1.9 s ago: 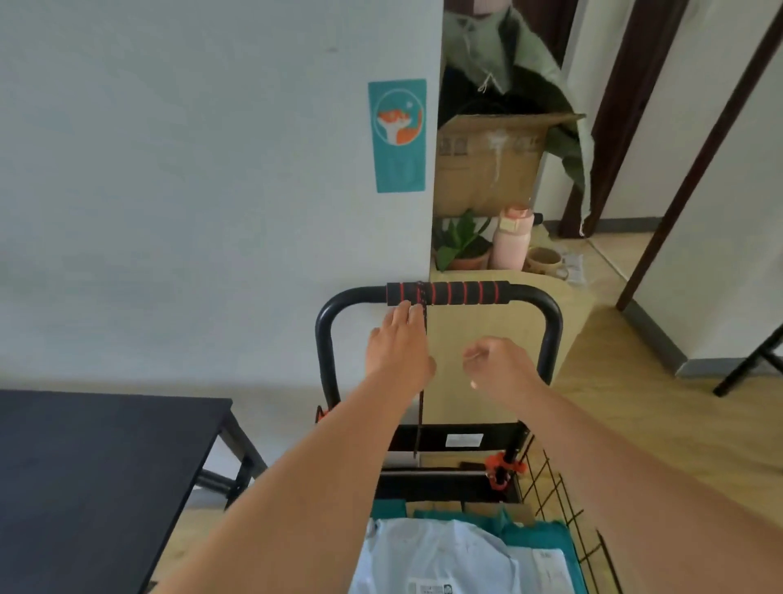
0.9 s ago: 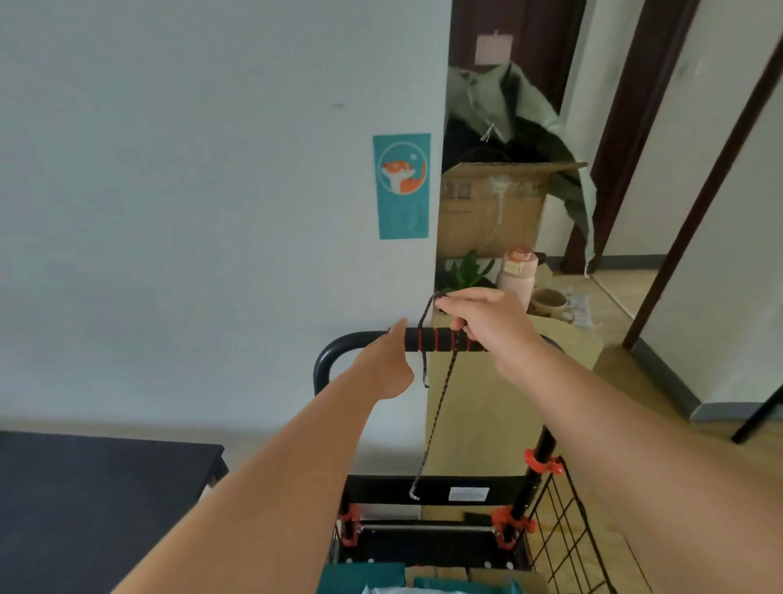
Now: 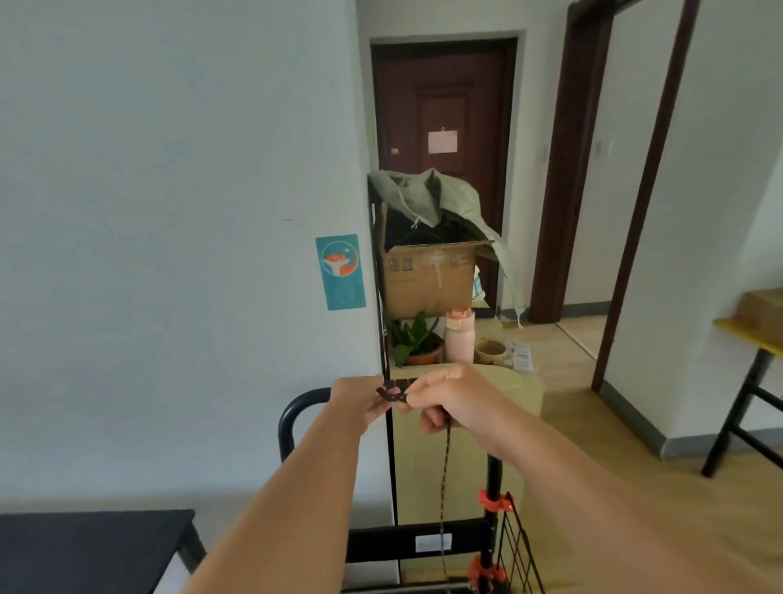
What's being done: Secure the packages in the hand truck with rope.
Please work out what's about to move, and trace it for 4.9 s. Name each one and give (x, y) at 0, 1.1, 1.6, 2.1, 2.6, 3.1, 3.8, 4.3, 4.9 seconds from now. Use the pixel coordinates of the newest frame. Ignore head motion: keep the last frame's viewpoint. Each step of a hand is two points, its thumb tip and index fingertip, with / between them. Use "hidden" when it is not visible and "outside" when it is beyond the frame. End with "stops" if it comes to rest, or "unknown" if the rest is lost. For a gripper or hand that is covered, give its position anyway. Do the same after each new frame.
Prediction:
black and red bungee cord with hooks: (448, 435) (416, 413) (393, 410) (405, 432) (436, 435) (489, 377) (782, 369) (655, 453) outside
left hand: (382, 388)/(382, 385) (347, 369)/(362, 375) (367, 384)/(355, 367) (384, 385)/(398, 382) (383, 361)/(394, 361) (426, 403)/(430, 401) (603, 438)/(592, 431) (544, 462)/(560, 476) outside
right hand: (412, 398)/(401, 405) (418, 416)/(411, 423) (392, 388)/(396, 383) (412, 412)/(408, 386) (419, 416)/(418, 434) (489, 374)/(496, 374) outside (657, 448)/(669, 460) outside

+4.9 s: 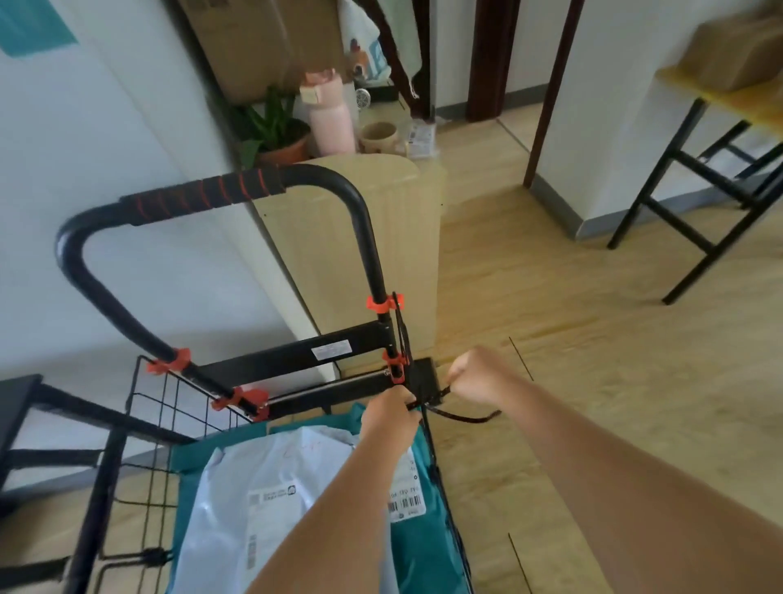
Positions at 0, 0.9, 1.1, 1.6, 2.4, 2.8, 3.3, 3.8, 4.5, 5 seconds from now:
black and red bungee cord with hooks: (471, 419) (535, 383) (521, 400) (489, 481) (435, 449) (393, 452) (359, 465) (326, 474) (309, 473) (357, 461)
left hand: (416, 405)/(414, 398) (459, 363)/(465, 369) (461, 381)/(468, 381) (416, 459)/(422, 458) (409, 450)/(414, 455) (313, 469)/(317, 471) (173, 519)/(167, 487) (124, 541)/(138, 515) (143, 547)/(120, 517) (322, 464)/(332, 427)
right hand: (456, 383)/(447, 386) (481, 351)/(488, 355) (479, 378)/(485, 388) (474, 444)/(476, 451) (449, 446)/(436, 445) (372, 390)/(360, 394) (218, 492)/(225, 497) (187, 504)/(193, 506) (200, 482)/(194, 480) (377, 408)/(370, 412)

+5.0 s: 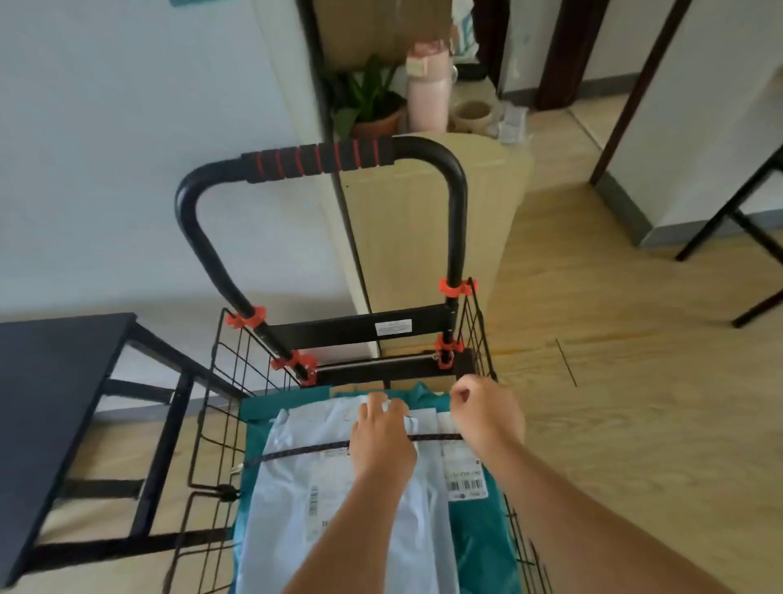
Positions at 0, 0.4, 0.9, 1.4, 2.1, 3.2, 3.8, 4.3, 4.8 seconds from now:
black and red bungee cord with hooks: (428, 437) (419, 439) (455, 443) (472, 446) (456, 447) (408, 456) (390, 456) (393, 459) (398, 454)
left hand: (395, 435)/(405, 401) (473, 457)/(479, 466) (486, 482)/(496, 494) (495, 484)/(499, 493) (471, 474)/(476, 490) (333, 535)/(340, 492) (310, 513)/(298, 532) (217, 509)/(215, 459) (207, 537)/(216, 523)
right hand: (455, 390)/(448, 392) (504, 459)/(489, 438) (513, 493)/(506, 492) (509, 488)/(506, 495) (538, 450)/(531, 464) (363, 514)/(361, 526) (335, 512)/(328, 530) (284, 498)/(293, 505) (258, 504)/(264, 501)

